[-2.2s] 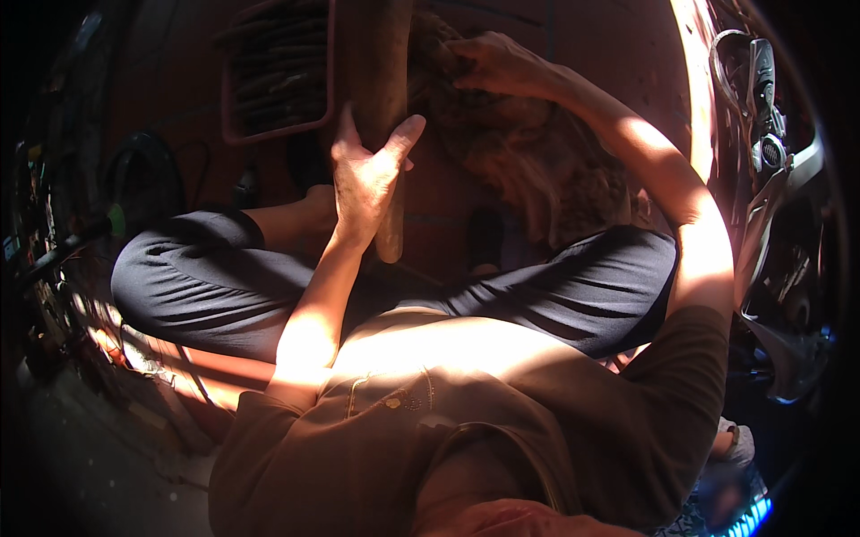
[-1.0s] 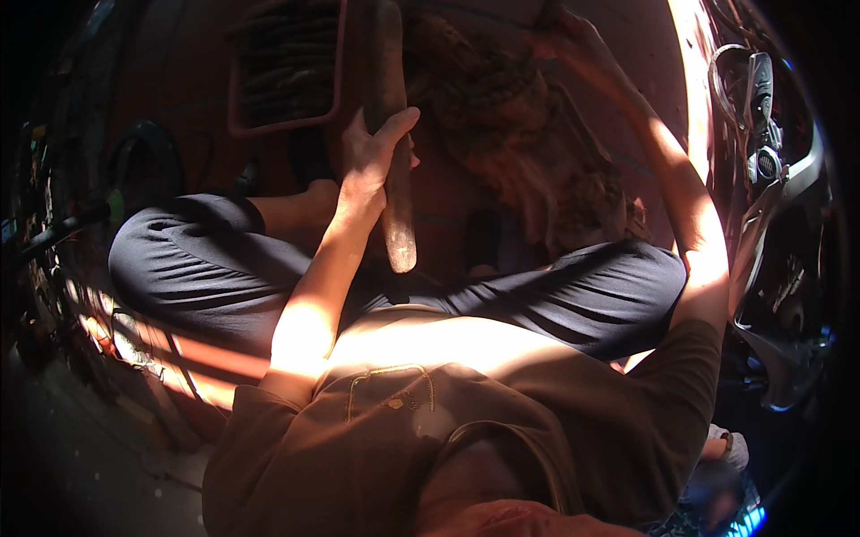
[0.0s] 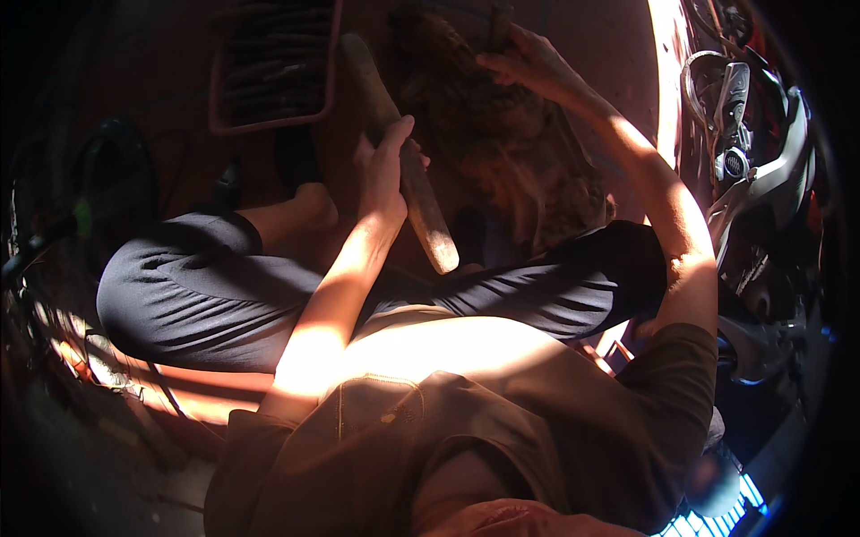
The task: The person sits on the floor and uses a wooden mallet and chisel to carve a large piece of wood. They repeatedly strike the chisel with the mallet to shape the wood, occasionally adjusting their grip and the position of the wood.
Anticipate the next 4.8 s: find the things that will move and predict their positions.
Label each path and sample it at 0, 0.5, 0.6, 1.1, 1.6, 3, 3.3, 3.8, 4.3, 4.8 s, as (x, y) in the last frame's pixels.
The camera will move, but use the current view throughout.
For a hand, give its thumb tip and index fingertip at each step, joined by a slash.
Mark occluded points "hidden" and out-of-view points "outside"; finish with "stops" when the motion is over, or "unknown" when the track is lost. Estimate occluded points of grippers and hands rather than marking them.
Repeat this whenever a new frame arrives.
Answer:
wooden mallet club: (399, 150) (399, 152) (398, 151) (400, 141) (403, 141) (418, 145) (399, 129) (411, 138) (396, 137) (399, 137)
chisel with dark handle: (499, 38) (480, 49) (481, 50) (477, 63) (474, 68) hidden (450, 86) (458, 89) (482, 67) (481, 70)
left hand: (411, 119)/(400, 125) (410, 123)/(399, 129) (414, 124)/(401, 129) (422, 121)/(404, 124) (424, 122)/(406, 121) (451, 163)/(415, 135) (440, 143)/(410, 122) (441, 150)/(402, 117) (438, 137)/(401, 117) (442, 136)/(407, 116)
right hand: (479, 60)/(489, 47) (467, 67)/(473, 55) (467, 67)/(473, 56) (469, 85)/(474, 69) (472, 88)/(468, 73) (465, 104)/(441, 73) (464, 107)/(447, 77) (467, 116)/(449, 87) (480, 86)/(483, 69) (478, 94)/(477, 78)

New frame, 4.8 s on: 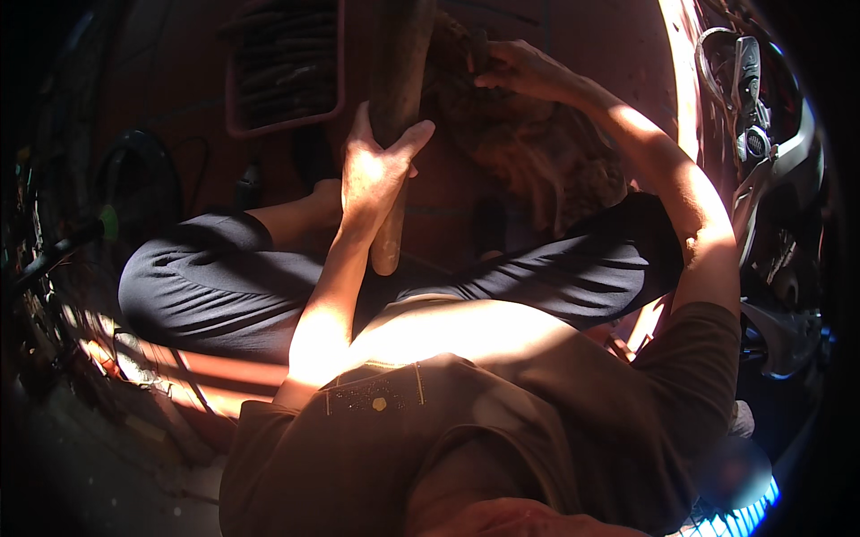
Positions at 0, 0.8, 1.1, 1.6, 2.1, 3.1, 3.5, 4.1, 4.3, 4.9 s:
chisel with dark handle: (477, 58) (466, 74) (455, 74) (491, 19) (466, 66) (473, 52) (486, 25) (458, 53) (455, 53) (450, 52)
right hand: (476, 82)/(475, 67) (468, 96)/(455, 67) (468, 99)/(450, 67) (484, 40)/(488, 25) (473, 84)/(467, 68) (468, 72)/(460, 49) (476, 46)/(486, 37) (454, 78)/(460, 50) (448, 86)/(457, 54) (455, 75)/(457, 51)

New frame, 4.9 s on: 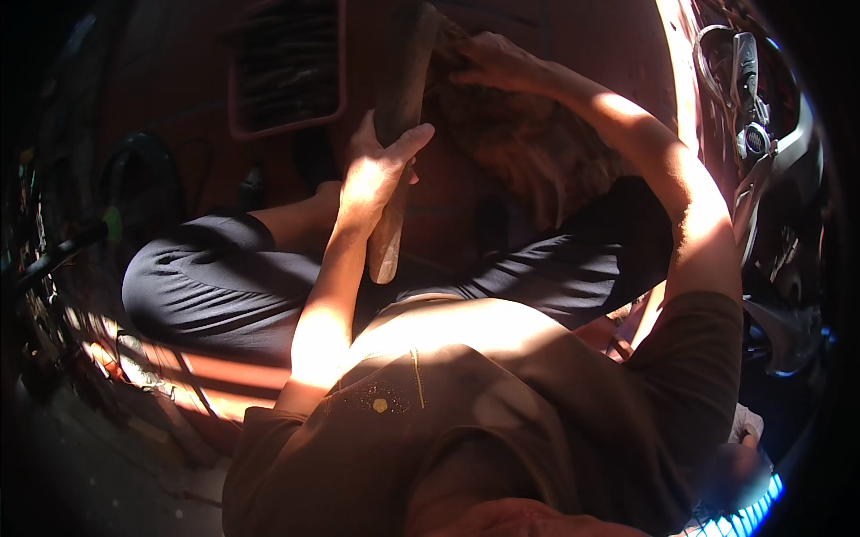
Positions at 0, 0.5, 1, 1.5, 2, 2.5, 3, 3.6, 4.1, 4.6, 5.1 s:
wooden mallet club: (398, 136) (399, 131) (400, 131) (409, 131) (404, 130) (398, 125) (400, 124) (398, 127) (395, 120) stops
chisel with dark handle: (450, 54) (469, 44) (463, 45) (460, 46) (456, 46) (485, 26) (473, 33) (470, 45) (453, 43) (465, 45) (462, 43)
right hand: (455, 76)/(457, 53) (460, 65)/(475, 46) (459, 66)/(463, 45) (463, 81)/(449, 43) (461, 68)/(450, 33) (476, 45)/(477, 28) (470, 53)/(471, 38) (465, 69)/(467, 46) (457, 61)/(452, 35) (461, 64)/(462, 47) (464, 61)/(457, 36)

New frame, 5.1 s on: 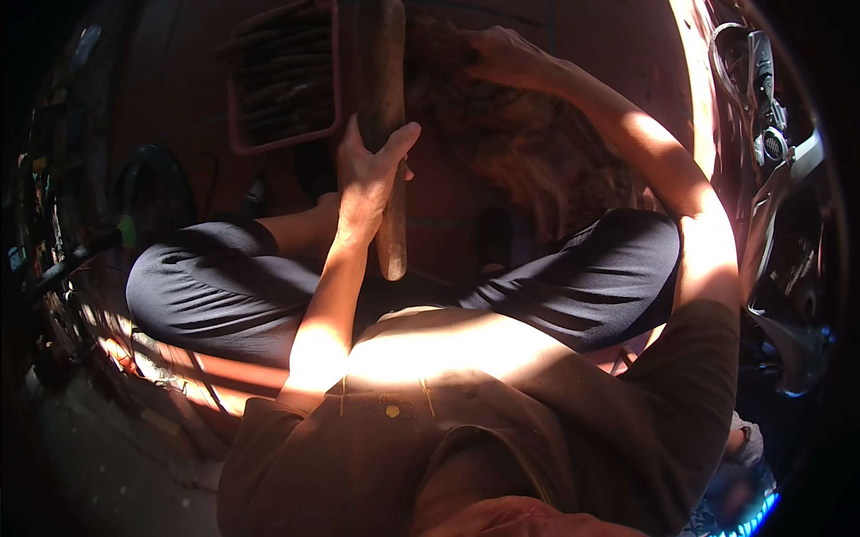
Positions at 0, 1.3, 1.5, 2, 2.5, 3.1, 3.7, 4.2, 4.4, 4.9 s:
wooden mallet club: (386, 133) (394, 135) (389, 135) (396, 137) (390, 142) (422, 174) (447, 181) (434, 175) (429, 175) (395, 167)
chisel with dark handle: (462, 51) (504, 29) (537, 7) (528, 26) (567, 20) (574, 36) (584, 47) (583, 27) outside (381, 69)
left hand: (420, 127)/(400, 122) (427, 132)/(404, 122) (422, 133)/(400, 121) (430, 135)/(406, 128) (421, 132)/(401, 128) (438, 144)/(430, 150) (464, 152)/(454, 157) (448, 144)/(438, 150) (436, 140)/(427, 147) (401, 133)/(392, 138)
right hand: (465, 70)/(458, 44) (493, 48)/(498, 39) (527, 21)/(535, 19) (509, 36)/(515, 32) (552, 25)/(557, 15) (560, 47)/(561, 38) (564, 57)/(567, 50) (564, 48)/(567, 40) (509, 17)/(513, 5) (388, 71)/(384, 56)

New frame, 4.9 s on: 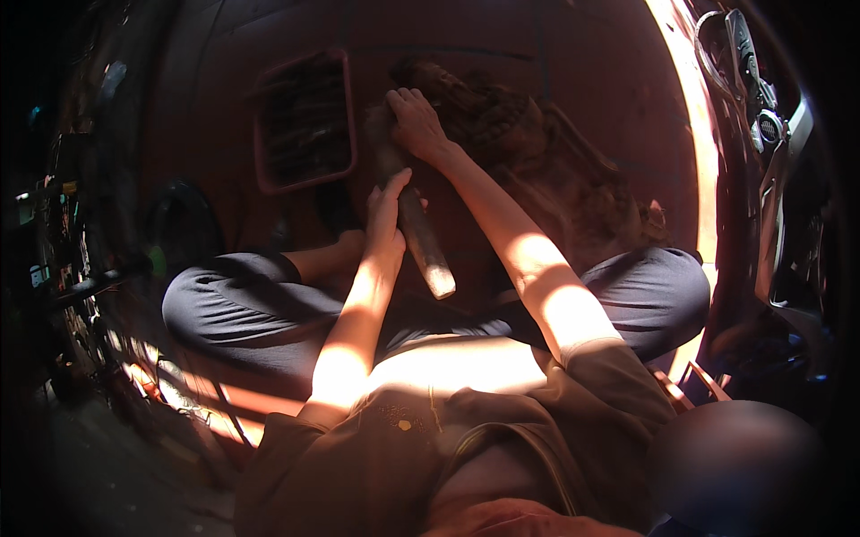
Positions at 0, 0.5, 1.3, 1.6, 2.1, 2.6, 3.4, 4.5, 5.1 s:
chisel with dark handle: (388, 114) (382, 104) (392, 89) (426, 72) (476, 60) (487, 61) (492, 64) (518, 67) (492, 63)
right hand: (395, 116)/(390, 102) (400, 105)/(390, 91) (412, 96)/(401, 81) (426, 78)/(428, 58) (465, 72)/(469, 61) (470, 70)/(473, 63) (476, 70)/(478, 63) (494, 72)/(503, 73) (474, 70)/(483, 69)

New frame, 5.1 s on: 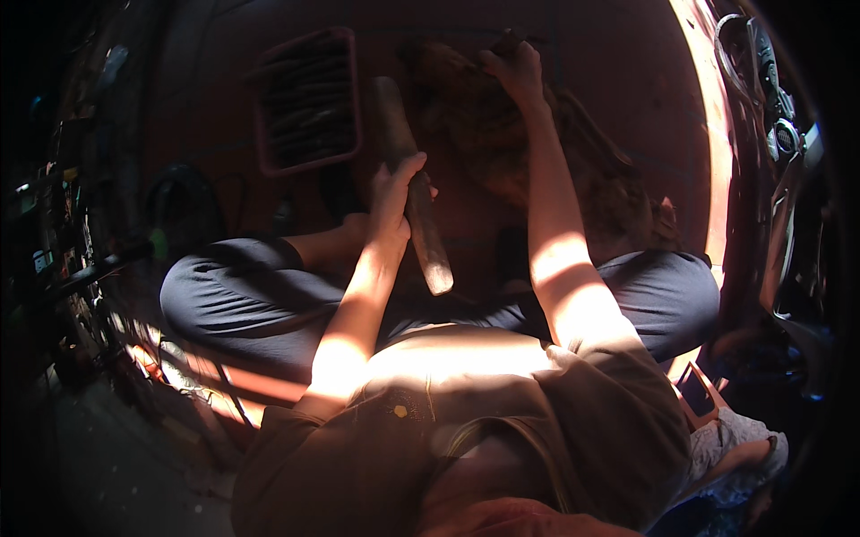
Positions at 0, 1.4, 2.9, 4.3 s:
chisel with dark handle: (504, 47) (525, 54) (525, 39) (521, 54)
right hand: (484, 53)/(494, 52) (506, 61)/(508, 61) (496, 53)/(503, 55) (498, 56)/(502, 58)

